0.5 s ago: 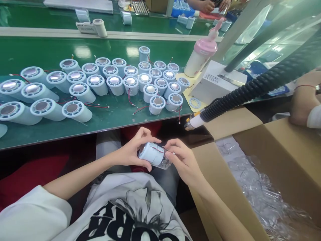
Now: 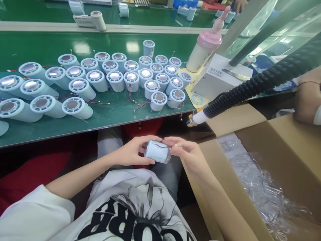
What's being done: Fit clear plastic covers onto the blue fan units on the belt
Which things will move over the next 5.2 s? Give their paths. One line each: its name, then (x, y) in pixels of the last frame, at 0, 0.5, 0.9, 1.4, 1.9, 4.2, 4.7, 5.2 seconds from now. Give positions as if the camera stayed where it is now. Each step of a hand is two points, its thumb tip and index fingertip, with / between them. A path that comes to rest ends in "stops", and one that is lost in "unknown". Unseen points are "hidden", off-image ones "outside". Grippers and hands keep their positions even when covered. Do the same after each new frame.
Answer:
light blue fan unit: (157, 152) (158, 153) (159, 154) (159, 156) (159, 158) (137, 35) stops
light blue fan unit: (159, 101) (159, 101) (159, 101) (159, 101) (159, 101) (159, 99) (148, 131) (151, 139)
clear plastic cover: (164, 153) (165, 154) (167, 156) (166, 158) (168, 160) hidden hidden hidden
clear plastic cover: hidden hidden hidden hidden hidden (242, 162) (220, 163) (166, 154)
left hand: (155, 163)/(162, 141) (154, 169)/(164, 139) (153, 172)/(165, 140) (152, 174)/(166, 143) (151, 174)/(168, 145) (173, 107)/(155, 103) (144, 124)/(147, 120) unknown
right hand: (169, 149)/(170, 152) (166, 167)/(167, 147) (167, 169)/(169, 148) (171, 161)/(168, 148) (175, 147)/(162, 156) (236, 157)/(239, 155) (235, 152)/(218, 147) (167, 162)/(158, 149)

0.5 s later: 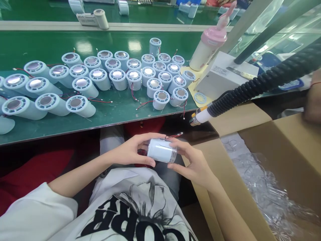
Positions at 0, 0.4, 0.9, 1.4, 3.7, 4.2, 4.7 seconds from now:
light blue fan unit: (160, 151) (161, 152) (161, 154) (162, 156) (140, 31) stops
light blue fan unit: (161, 100) (161, 100) (161, 100) (161, 100) (161, 97) (150, 128) (154, 137)
clear plastic cover: (167, 152) (169, 154) (169, 156) (170, 158) hidden hidden hidden
clear plastic cover: hidden hidden hidden hidden (246, 162) (223, 162) (168, 153)
left hand: (156, 166)/(167, 137) (156, 170)/(168, 138) (155, 171)/(169, 141) (154, 172)/(170, 143) (176, 105)/(157, 101) (147, 122)/(149, 118) unknown
right hand: (168, 165)/(170, 145) (170, 167)/(171, 146) (174, 159)/(171, 147) (178, 145)/(165, 154) (240, 157)/(242, 155) (239, 151)/(221, 146) (169, 161)/(161, 147)

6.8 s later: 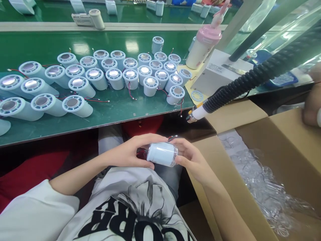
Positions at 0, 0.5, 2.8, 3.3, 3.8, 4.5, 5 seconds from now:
light blue fan unit: (161, 154) (162, 155) (128, 23) (130, 19) stops
light blue fan unit: (130, 79) (130, 79) (130, 79) (127, 91) (135, 126) (154, 139) (161, 148)
clear plastic cover: hidden hidden hidden hidden (249, 154) (166, 142) (168, 149)
left hand: (153, 170)/(168, 140) (153, 170)/(170, 143) (139, 47)/(133, 47) (118, 93)/(133, 87) (138, 108)/(141, 120) (161, 147)/(160, 135) (158, 161)/(170, 138)
right hand: (173, 156)/(170, 144) (175, 144)/(169, 150) unknown

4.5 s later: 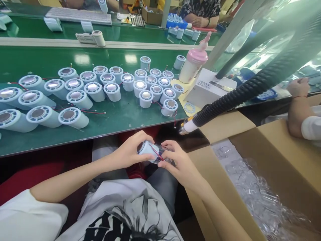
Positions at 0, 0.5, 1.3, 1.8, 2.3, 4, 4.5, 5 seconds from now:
light blue fan unit: (149, 151) (156, 161) (155, 163) (156, 164) (156, 166) hidden hidden (157, 149)
clear plastic cover: (160, 155) (162, 163) (163, 164) (163, 165) (164, 167) outside hidden hidden
clear plastic cover: hidden hidden hidden hidden hidden hidden (271, 207) (240, 180)
left hand: (155, 160)/(155, 147) (152, 174)/(165, 151) (151, 181)/(162, 149) (149, 183)/(164, 150) (147, 183)/(164, 152) unknown
right hand: (159, 161)/(162, 163) (169, 154)/(173, 164) (164, 177)/(165, 157) (168, 168)/(165, 155) (169, 156)/(164, 156) outside (264, 207)/(267, 205) (233, 181)/(231, 171)

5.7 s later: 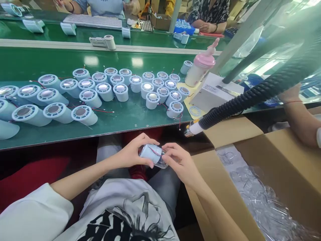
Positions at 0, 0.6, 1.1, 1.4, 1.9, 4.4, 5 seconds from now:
light blue fan unit: (151, 154) (150, 158) (151, 162) (153, 164) (154, 168) (130, 59) (137, 59)
light blue fan unit: hidden hidden hidden hidden hidden (129, 116) (123, 121)
clear plastic cover: (160, 159) (160, 159) (163, 164) (163, 166) (165, 169) hidden hidden
left hand: (155, 168)/(159, 146) (152, 167)/(158, 146) (150, 180)/(163, 148) (150, 181)/(164, 150) (148, 184)/(165, 155) (139, 57)/(135, 52) (91, 115)/(96, 114)
right hand: (163, 156)/(164, 163) (160, 172)/(159, 157) (165, 170)/(165, 155) (167, 165)/(165, 155) (170, 155)/(167, 162) (223, 156)/(224, 156) unknown

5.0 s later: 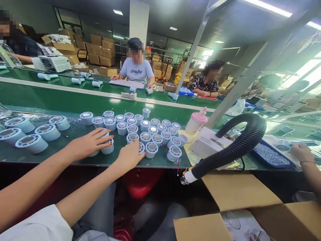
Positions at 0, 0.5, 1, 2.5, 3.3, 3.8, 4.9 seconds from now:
light blue fan unit: (129, 155) (138, 187) (145, 207) (159, 217) (159, 219) (157, 220) (158, 228)
clear plastic cover: hidden (224, 240) (167, 193) (166, 218) (168, 220) (167, 222) (166, 229)
left hand: (111, 146)/(113, 146) (143, 172)/(148, 180) (157, 195)/(155, 206) (153, 232)/(169, 196) (153, 231)/(168, 195) (151, 235)/(168, 198) outside/(169, 207)

